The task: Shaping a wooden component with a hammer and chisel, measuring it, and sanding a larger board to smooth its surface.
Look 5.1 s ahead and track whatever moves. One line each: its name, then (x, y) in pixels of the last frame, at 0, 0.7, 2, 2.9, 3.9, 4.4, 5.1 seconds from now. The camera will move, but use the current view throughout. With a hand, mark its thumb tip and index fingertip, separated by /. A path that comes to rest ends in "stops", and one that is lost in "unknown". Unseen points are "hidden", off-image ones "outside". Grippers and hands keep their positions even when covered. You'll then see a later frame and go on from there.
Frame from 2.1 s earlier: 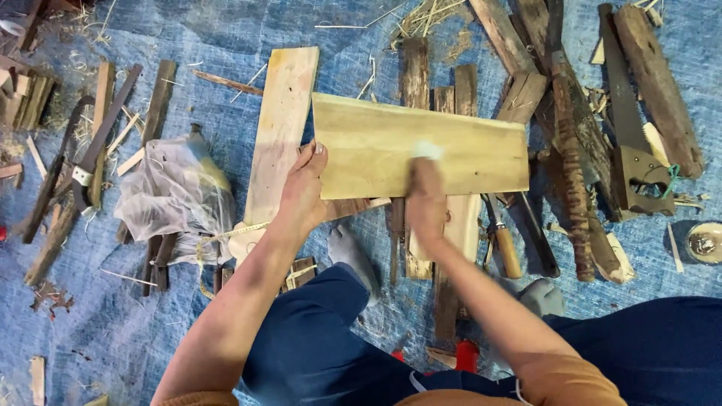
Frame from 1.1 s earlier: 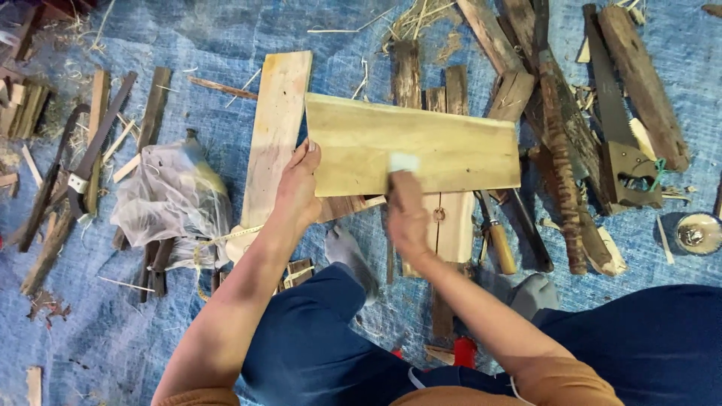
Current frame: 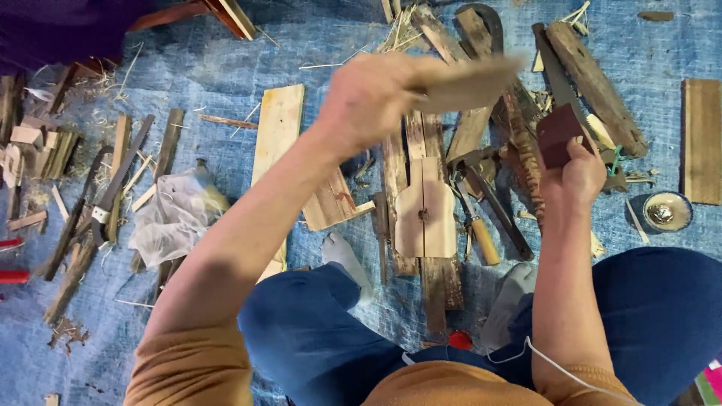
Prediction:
short tan wooden board: (463, 85) (397, 159) (378, 156) (369, 153) (391, 167) (389, 161) (381, 162)
piece of sandpaper: (560, 134) (499, 158) (334, 180) (354, 160) (461, 159) (352, 157) (437, 132)
left hand: (418, 80)/(456, 73) (340, 175)/(341, 154) (312, 174)/(309, 172) (301, 151)/(301, 153) (318, 155)/(315, 167) (308, 150)/(308, 154) (307, 146)/(308, 146)
right hand: (574, 141)/(584, 133) (513, 160)/(514, 153) (352, 199)/(339, 182) (374, 177)/(364, 163) (454, 169)/(450, 159) (390, 172)/(382, 153) (432, 147)/(426, 137)

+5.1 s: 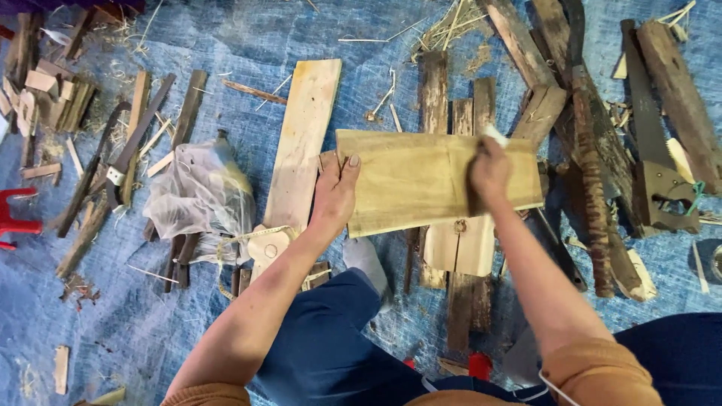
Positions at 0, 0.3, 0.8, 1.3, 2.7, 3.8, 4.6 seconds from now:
piece of sandpaper: (492, 139) (409, 129) (520, 158) (434, 126) (373, 175) (375, 183) (550, 176)
left hand: (356, 151)/(354, 147) (356, 148)/(347, 146) (350, 147)/(344, 146) (353, 147)/(353, 148) (337, 141)/(347, 147) (331, 135)/(335, 143) (338, 134)/(340, 138)
right hand: (483, 155)/(477, 142) (400, 157)/(392, 136) (518, 170)/(516, 151) (422, 153)/(413, 132) (396, 196)/(393, 176) (401, 205)/(397, 180) (544, 194)/(545, 180)

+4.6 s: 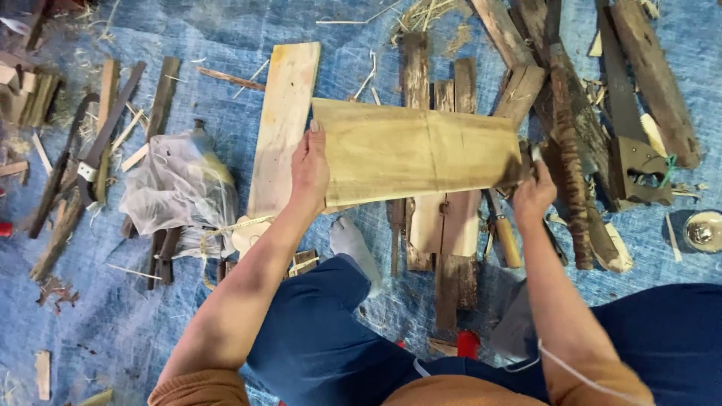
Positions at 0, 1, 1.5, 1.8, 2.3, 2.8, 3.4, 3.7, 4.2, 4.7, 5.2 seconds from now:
piece of sandpaper: (531, 157) (367, 180) (490, 158) (421, 154) (485, 119) (454, 142) (495, 125) (499, 131) (373, 117) (496, 128) (374, 102)
left hand: (317, 119)/(320, 123) (312, 126)/(315, 131) (314, 125)/(317, 128) (316, 124)/(320, 128) (311, 126)/(315, 130) (312, 126)/(315, 131) (309, 129)/(322, 139) (309, 133)/(316, 142) (311, 126)/(317, 136) (311, 125)/(322, 134) (310, 128)/(316, 132)
right hand: (526, 175)/(526, 162) (395, 189)/(385, 168) (478, 170)/(477, 158) (408, 183)/(401, 163) (484, 136)/(486, 115) (441, 163)/(435, 150) (493, 132)/(496, 113) (486, 137)/(483, 133) (370, 146)/(359, 129) (489, 134)/(485, 123) (362, 137)/(353, 116)

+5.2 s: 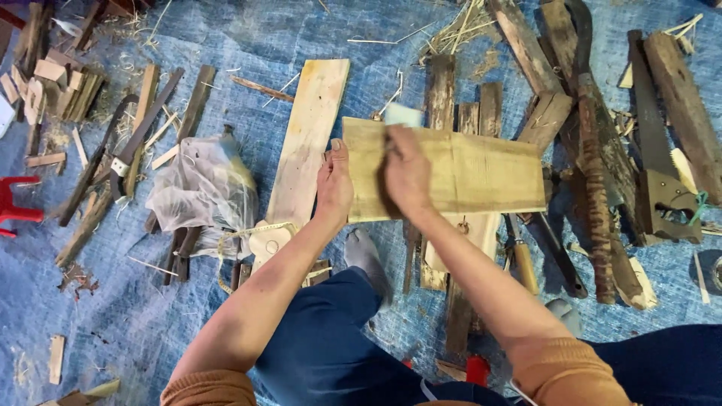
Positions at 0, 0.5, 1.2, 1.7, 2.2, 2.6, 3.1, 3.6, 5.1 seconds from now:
short tan wooden board: (443, 173) (441, 172) (436, 173) (404, 153) (345, 150) (360, 157) stops
piece of sandpaper: (403, 118) (486, 144) (396, 203) (578, 212) (539, 228) (531, 233) (533, 237) (534, 241) (531, 245)
left hand: (340, 139)/(344, 144) (333, 137)/(343, 145) (358, 145)/(358, 153) (312, 179)/(318, 178) (313, 207)/(313, 206) (330, 220)/(332, 218) (311, 243)/(293, 244) (307, 248)/(287, 248) (297, 240)/(269, 246)
right hand: (388, 151)/(381, 130) (484, 141)/(484, 129) (421, 218)/(413, 200) (590, 216)/(587, 199) (549, 231)/(547, 217) (542, 235)/(541, 226) (545, 238)/(543, 229) (547, 241)/(547, 233) (541, 250)/(538, 238)

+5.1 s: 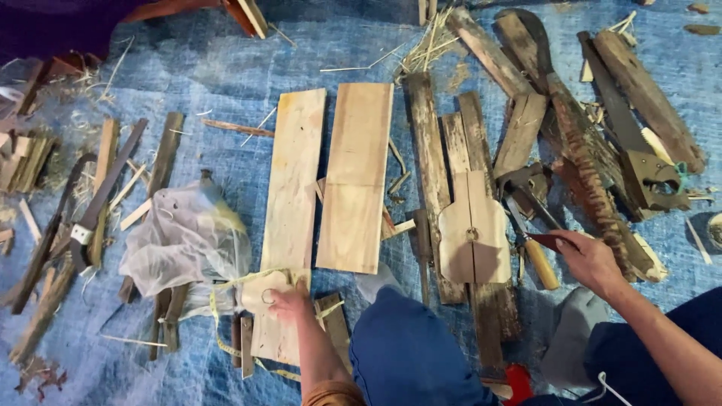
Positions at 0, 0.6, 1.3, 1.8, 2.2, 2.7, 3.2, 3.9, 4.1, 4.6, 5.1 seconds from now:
piece of sandpaper: (547, 240) (536, 244) (540, 245) (538, 247) (537, 249) (537, 252) (535, 249) (530, 240) (530, 240) (539, 234) (558, 217)
long pale wooden board: (290, 214) (290, 214) (294, 210) (295, 218) (290, 214) (296, 213) (276, 222) (249, 189) (251, 195) (283, 191) (417, 184)
flower-shaped wooden piece: (269, 294) (259, 384) outside stops
yellow measuring tape: (235, 282) (240, 319) (280, 305) stops
left hand: (300, 279)/(270, 292) (291, 381)/(265, 391) (298, 337)/(285, 357) (283, 340)/(288, 363) (280, 328)/(286, 360) (269, 342)/(287, 342) (232, 351)/(250, 337) (191, 309)/(205, 292) (213, 290)/(210, 281) (185, 371)/(202, 317) (359, 304)/(360, 259)
right hand: (560, 243)/(552, 233) (551, 245)/(542, 236) (554, 244)/(550, 234) (549, 249)/(543, 237) (549, 250)/(543, 240) (549, 254)/(543, 243) (545, 249)/(541, 238) (544, 243)/(536, 232) (545, 242)/(535, 230) (554, 240)/(541, 228) (569, 223)/(563, 213)

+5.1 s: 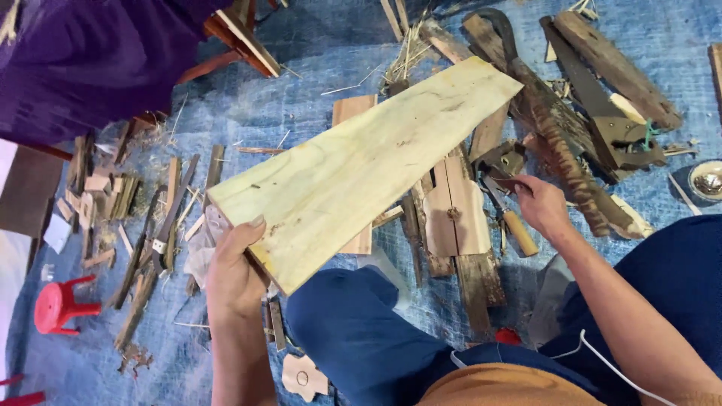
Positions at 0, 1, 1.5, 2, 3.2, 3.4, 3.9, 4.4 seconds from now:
piece of sandpaper: (508, 184) (480, 143) (325, 159) (501, 129) (488, 113) (484, 108) (401, 84) (265, 123)
long pale wooden board: (361, 166) (355, 132) (339, 147) (334, 138) (338, 146) (343, 151) (338, 142) (338, 146)
left hand: (264, 219)/(273, 200) (234, 115)/(226, 68) (179, 162)/(191, 149) (186, 142)/(208, 132) (172, 149)/(191, 139) (173, 168)/(188, 158) (184, 142)/(204, 141) (181, 132)/(200, 127)
right hand: (515, 187)/(513, 180) (490, 172)/(494, 144) (341, 208)/(325, 189) (500, 144)/(495, 128) (498, 117)/(495, 102) (480, 116)/(475, 104) (396, 112)/(386, 96) (281, 158)/(259, 145)

